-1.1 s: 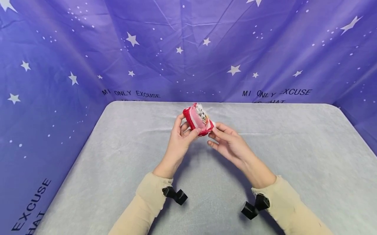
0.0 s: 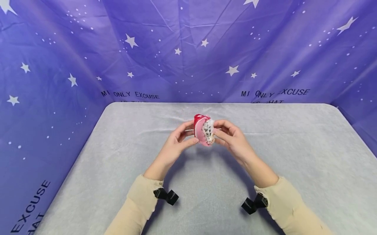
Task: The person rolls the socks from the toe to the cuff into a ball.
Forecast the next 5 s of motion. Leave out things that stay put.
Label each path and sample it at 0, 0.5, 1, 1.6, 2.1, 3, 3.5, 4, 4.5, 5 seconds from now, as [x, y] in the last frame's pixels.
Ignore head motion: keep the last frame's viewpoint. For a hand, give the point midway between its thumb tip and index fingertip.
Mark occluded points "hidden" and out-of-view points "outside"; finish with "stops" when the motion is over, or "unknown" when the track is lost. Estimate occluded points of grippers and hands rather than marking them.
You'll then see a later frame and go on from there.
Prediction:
red, pink and white sock bundle: [204, 130] [200, 131] [199, 138] [197, 139] [193, 134] [198, 133] stops
left hand: [200, 130] [202, 130] [206, 137] [202, 136] [198, 131] [200, 132] [201, 135] [197, 132] stops
right hand: [215, 129] [212, 129] [212, 134] [211, 133] [208, 137] [215, 138] [212, 135] [214, 134] [216, 133] [213, 135]

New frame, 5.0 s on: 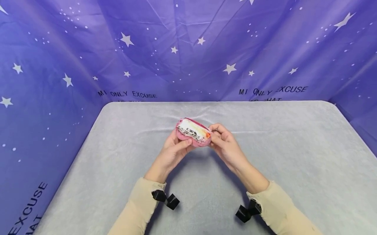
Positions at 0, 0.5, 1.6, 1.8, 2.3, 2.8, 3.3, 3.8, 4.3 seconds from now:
red, pink and white sock bundle: [194, 132] [198, 136] [204, 146] [202, 140] [204, 135] [199, 135] [199, 137] stops
left hand: [194, 131] [197, 136] [203, 145] [200, 139] [200, 134] [204, 133] [203, 134] stops

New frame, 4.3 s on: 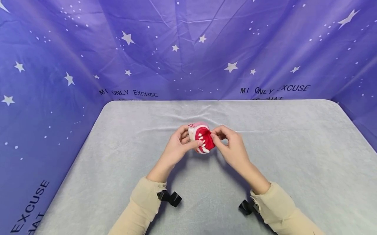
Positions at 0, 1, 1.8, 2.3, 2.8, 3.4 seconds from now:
red, pink and white sock bundle: [202, 138] [196, 132] [199, 138] [197, 136] [199, 141] [209, 131]
left hand: [202, 135] [198, 131] [202, 138] [205, 138] [205, 136] [207, 124]
right hand: [214, 136] [210, 142] [211, 135] [208, 138] [214, 136] [219, 126]

